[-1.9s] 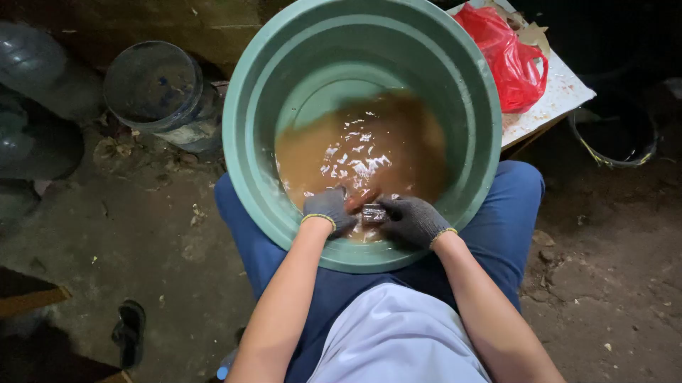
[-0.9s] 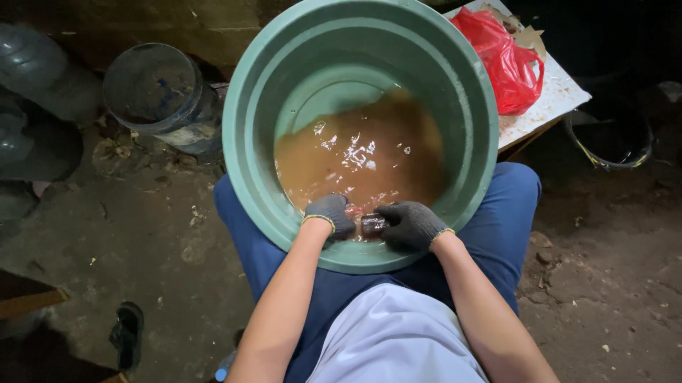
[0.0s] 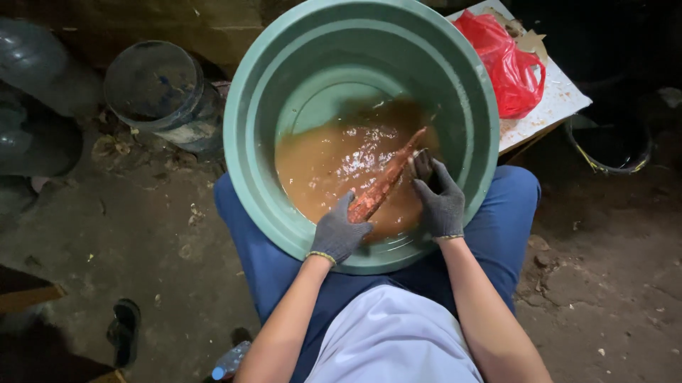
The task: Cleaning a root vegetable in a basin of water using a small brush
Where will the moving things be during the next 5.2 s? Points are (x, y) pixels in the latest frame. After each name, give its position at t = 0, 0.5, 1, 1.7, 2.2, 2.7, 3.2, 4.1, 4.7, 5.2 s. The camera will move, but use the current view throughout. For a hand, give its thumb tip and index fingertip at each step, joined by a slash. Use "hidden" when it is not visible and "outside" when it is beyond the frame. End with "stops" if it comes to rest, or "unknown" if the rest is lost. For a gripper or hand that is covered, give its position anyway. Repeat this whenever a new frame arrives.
long reddish root vegetable: (385, 181) (380, 191) (381, 195) (372, 183) (374, 184) (379, 184) (381, 184) (383, 184) (389, 183) (382, 186)
small scrubbing brush: (422, 167) (411, 159) (413, 159) (388, 193) (387, 195) (398, 177) (426, 155) (429, 152) (442, 144) (407, 171)
left hand: (371, 224)/(352, 196) (370, 227)/(352, 192) (368, 230)/(353, 191) (362, 219)/(342, 184) (364, 220)/(347, 186) stops
right hand: (411, 178)/(431, 158) (408, 174)/(423, 148) (411, 177)/(422, 153) (389, 212)/(394, 182) (383, 216)/(390, 182) (392, 194)/(405, 167) (419, 168)/(436, 150) (423, 167)/(440, 147) (437, 153)/(449, 140) (403, 188)/(413, 162)

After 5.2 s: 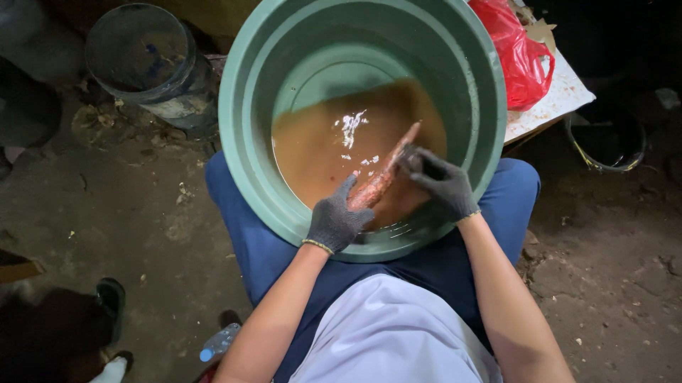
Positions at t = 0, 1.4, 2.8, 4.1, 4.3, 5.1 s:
long reddish root vegetable: (385, 174) (379, 171) (385, 181) (366, 165) (351, 178) (354, 192)
small scrubbing brush: (410, 161) (387, 187) (408, 156) (390, 186) (394, 180) (383, 189)
left hand: (368, 212)/(351, 175) (370, 208)/(349, 172) (373, 209)/(353, 174) (365, 199)/(334, 168) (358, 201)/(337, 178) (356, 199)/(340, 190)
right hand: (406, 178)/(417, 152) (386, 207)/(392, 175) (402, 174)/(417, 153) (392, 198)/(400, 183) (394, 195)/(402, 178) (375, 202)/(390, 197)

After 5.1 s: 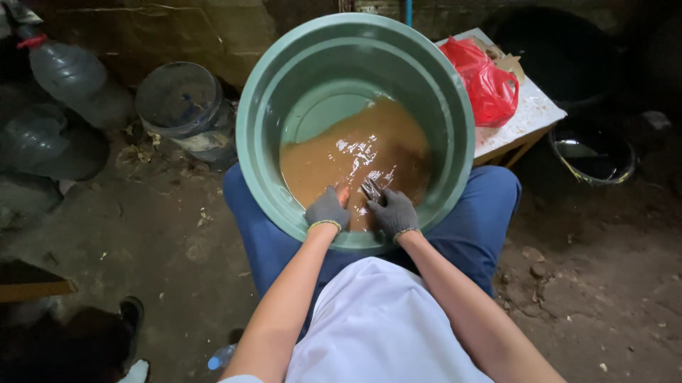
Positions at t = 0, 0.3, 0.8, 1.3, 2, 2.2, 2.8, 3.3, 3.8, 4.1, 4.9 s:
long reddish root vegetable: (344, 191) (345, 187) (347, 204) (354, 196) (352, 204) (354, 207) (354, 206) stops
left hand: (345, 196)/(333, 192) (350, 206)/(332, 190) (354, 216)/(339, 195) (357, 210)/(338, 192) (360, 209)/(341, 196) (359, 208)/(343, 194) (362, 215)/(347, 203) (364, 215)/(349, 207) (361, 212)/(347, 201) (366, 207)/(347, 201) (358, 206)/(347, 198)
right hand: (365, 202)/(379, 199) (366, 203)/(381, 201) (368, 201)/(381, 193) (368, 197)/(383, 190) (369, 195)/(383, 192) (370, 194)/(382, 192) (369, 195)/(383, 192) (369, 195)/(382, 190) (369, 194)/(383, 188) (370, 194)/(384, 191) (369, 194)/(382, 184)

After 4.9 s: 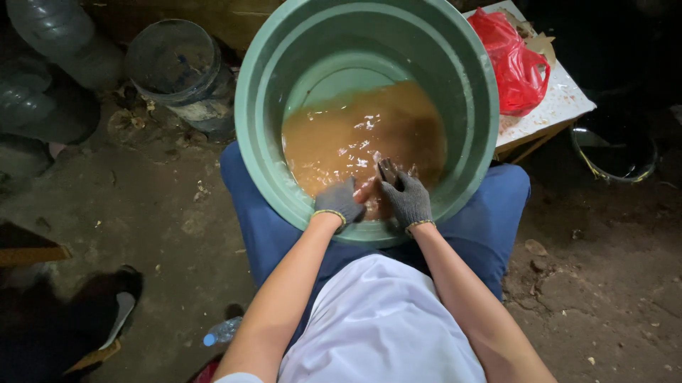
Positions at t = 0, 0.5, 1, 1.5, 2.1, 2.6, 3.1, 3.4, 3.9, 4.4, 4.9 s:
long reddish root vegetable: (364, 189) (363, 192) (361, 193) (364, 192) (364, 195) (361, 190) (381, 143) (386, 147) (395, 158) (379, 156) (380, 165)
small scrubbing brush: (388, 172) (387, 172) (386, 172) (387, 172) (388, 173) (408, 158) (412, 157) (402, 164) (405, 171) (421, 153) (422, 151)
left hand: (366, 195)/(354, 185) (374, 204)/(357, 186) (370, 201)/(353, 182) (368, 195)/(353, 185) (374, 204)/(356, 182) (355, 205)/(345, 196) (375, 194)/(357, 172) (380, 204)/(361, 182) (370, 197)/(356, 153) (372, 191)/(351, 186) (372, 195)/(353, 188)
right hand: (378, 182)/(392, 172) (377, 182)/(391, 176) (378, 182)/(392, 178) (377, 182)/(391, 179) (378, 183)/(391, 176) (400, 167)/(409, 164) (408, 170)/(422, 155) (394, 180)/(404, 158) (396, 181)/(408, 163) (418, 165)/(428, 159) (415, 160)/(433, 146)

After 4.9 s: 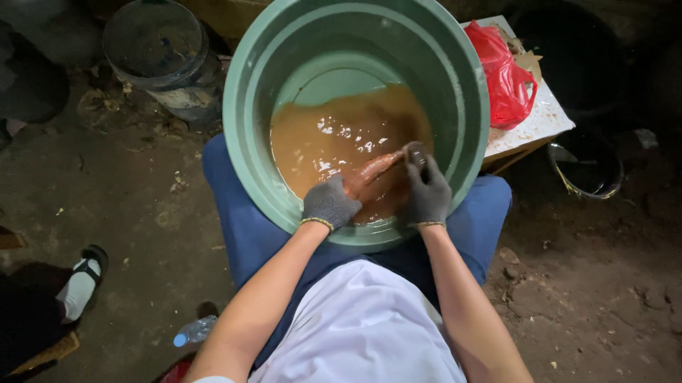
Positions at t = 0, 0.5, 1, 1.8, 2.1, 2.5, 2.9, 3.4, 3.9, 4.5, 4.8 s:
long reddish root vegetable: (373, 169) (371, 167) (369, 165) (369, 171) (362, 174) (352, 191) (354, 190) (354, 192) (355, 196) (360, 182) (351, 183)
small scrubbing brush: (415, 157) (398, 167) (384, 171) (406, 157) (406, 158) (383, 179) (391, 179) (384, 186) (381, 182) (424, 173) (372, 185)
left hand: (363, 199)/(343, 191) (363, 201)/(346, 194) (360, 198)/(343, 195) (349, 197)/(345, 171) (332, 196)/(334, 170) (323, 204)/(335, 182) (321, 207)/(337, 180) (323, 206)/(338, 181) (323, 207)/(339, 183) (323, 196)/(333, 174) (322, 196)/(331, 174)
right hand: (407, 166)/(426, 153) (386, 178)/(401, 154) (372, 181)/(381, 160) (399, 172)/(416, 152) (397, 169)/(413, 153) (379, 188)/(392, 175) (381, 183)/(398, 171) (384, 185)/(391, 174) (372, 204)/(383, 179) (439, 166)/(426, 151) (364, 204)/(384, 169)

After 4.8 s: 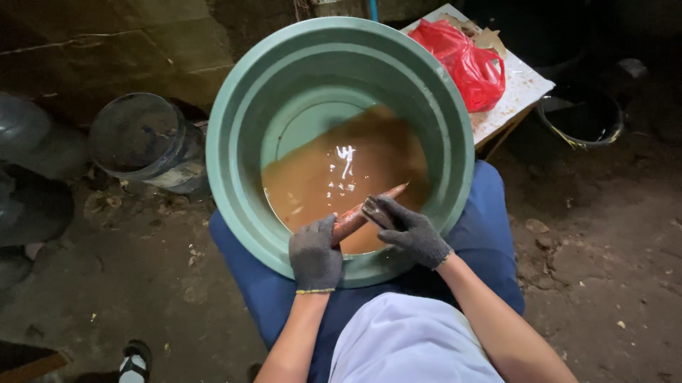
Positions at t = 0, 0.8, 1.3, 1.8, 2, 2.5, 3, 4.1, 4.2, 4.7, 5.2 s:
long reddish root vegetable: (356, 217) (363, 206) (362, 206) (362, 206) (362, 207) (362, 210) (362, 209) (358, 205) (352, 203) (344, 195) (341, 197)
small scrubbing brush: (377, 213) (403, 185) (407, 185) (407, 184) (406, 184) (399, 188) (400, 187) (394, 191) stops
left hand: (332, 238)/(334, 215) (334, 234)/(333, 213) (328, 229)/(328, 208) (333, 229)/(334, 212) (334, 230)/(334, 215) (335, 232)/(336, 215) (335, 234)/(337, 216) (353, 227)/(339, 197) (346, 220)/(339, 200) (345, 202)/(329, 195) (347, 206)/(331, 196)
right hand: (375, 233)/(383, 193) (398, 197)/(411, 173) (399, 201)/(413, 175) (398, 199)/(412, 175) (398, 198)/(411, 175) (390, 201)/(403, 177) (389, 198)/(403, 175) (391, 205)/(405, 181) (390, 207)/(405, 182) stops

